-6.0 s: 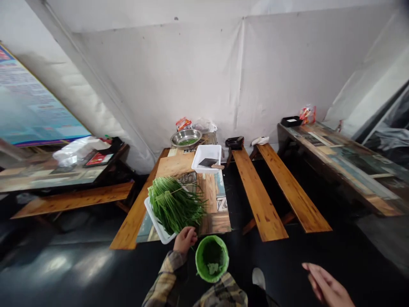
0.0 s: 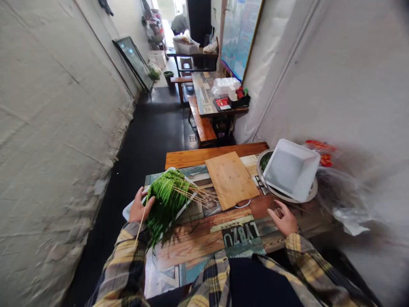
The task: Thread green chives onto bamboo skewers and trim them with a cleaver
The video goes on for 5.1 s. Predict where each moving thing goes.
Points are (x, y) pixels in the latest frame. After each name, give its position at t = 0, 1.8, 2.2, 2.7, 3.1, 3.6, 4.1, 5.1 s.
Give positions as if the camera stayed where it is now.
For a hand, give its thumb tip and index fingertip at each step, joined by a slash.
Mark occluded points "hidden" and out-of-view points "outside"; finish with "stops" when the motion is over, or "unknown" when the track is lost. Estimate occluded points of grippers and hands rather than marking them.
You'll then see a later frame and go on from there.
bunch of green chives on a bamboo skewer: (155, 211) (203, 242) (230, 227) (234, 217) (235, 216) (235, 217) (232, 219) (229, 220)
cleaver with wooden handle: hidden (268, 211) (269, 210) (271, 210) (283, 209) (263, 201) (261, 200) (255, 202)
left hand: (154, 197)/(143, 188) (200, 239)/(187, 223) (241, 212)/(238, 198) (244, 217)/(239, 201) (250, 210)/(244, 199) (254, 210)/(245, 198) (257, 219)/(249, 203) (253, 218)/(244, 203)
right hand: (269, 210)/(274, 201) (273, 241)/(272, 243) (286, 228)/(280, 221) (287, 232)/(279, 217) (301, 233)/(293, 222) (273, 219)/(266, 212) (272, 219)/(266, 213) (267, 221)/(262, 216)

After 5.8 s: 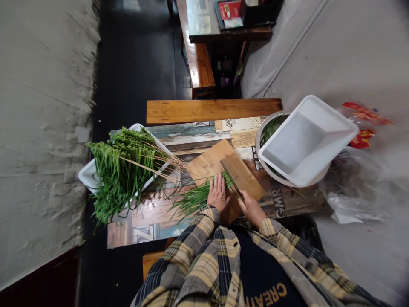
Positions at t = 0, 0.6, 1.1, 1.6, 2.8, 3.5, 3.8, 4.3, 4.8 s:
bunch of green chives on a bamboo skewer: (202, 196) (210, 191) (224, 194) (221, 198) (350, 199) (299, 164) (295, 161) (292, 161) (287, 159)
cleaver with wooden handle: (231, 179) (255, 180) (262, 184) (250, 179) (244, 180) stops
left hand: (231, 196)/(224, 178) (223, 185)/(225, 174) (237, 179)/(235, 181) (230, 186)/(232, 189) (396, 182)/(369, 175) (291, 153)/(282, 153) (284, 151)/(278, 151) (278, 148)/(276, 149) (273, 147)/(271, 147)
right hand: (239, 199)/(237, 193) (268, 206)/(263, 196) (276, 214)/(272, 202) (271, 208)/(269, 195) (343, 172)/(303, 171) (312, 182)/(305, 181) (310, 177)/(306, 177) (309, 181)/(302, 177) (302, 177)/(300, 179)

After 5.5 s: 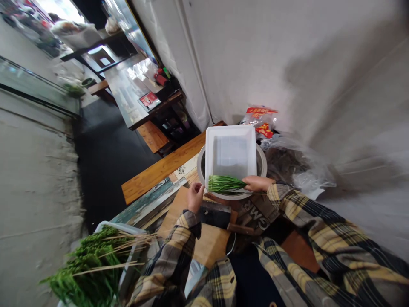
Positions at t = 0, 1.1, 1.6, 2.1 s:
bunch of green chives on a bamboo skewer: (228, 183) (183, 222) (180, 226) (181, 226)
right hand: (245, 189)/(246, 191) (184, 241)/(183, 247) (180, 240)/(180, 247) (183, 239)/(183, 244)

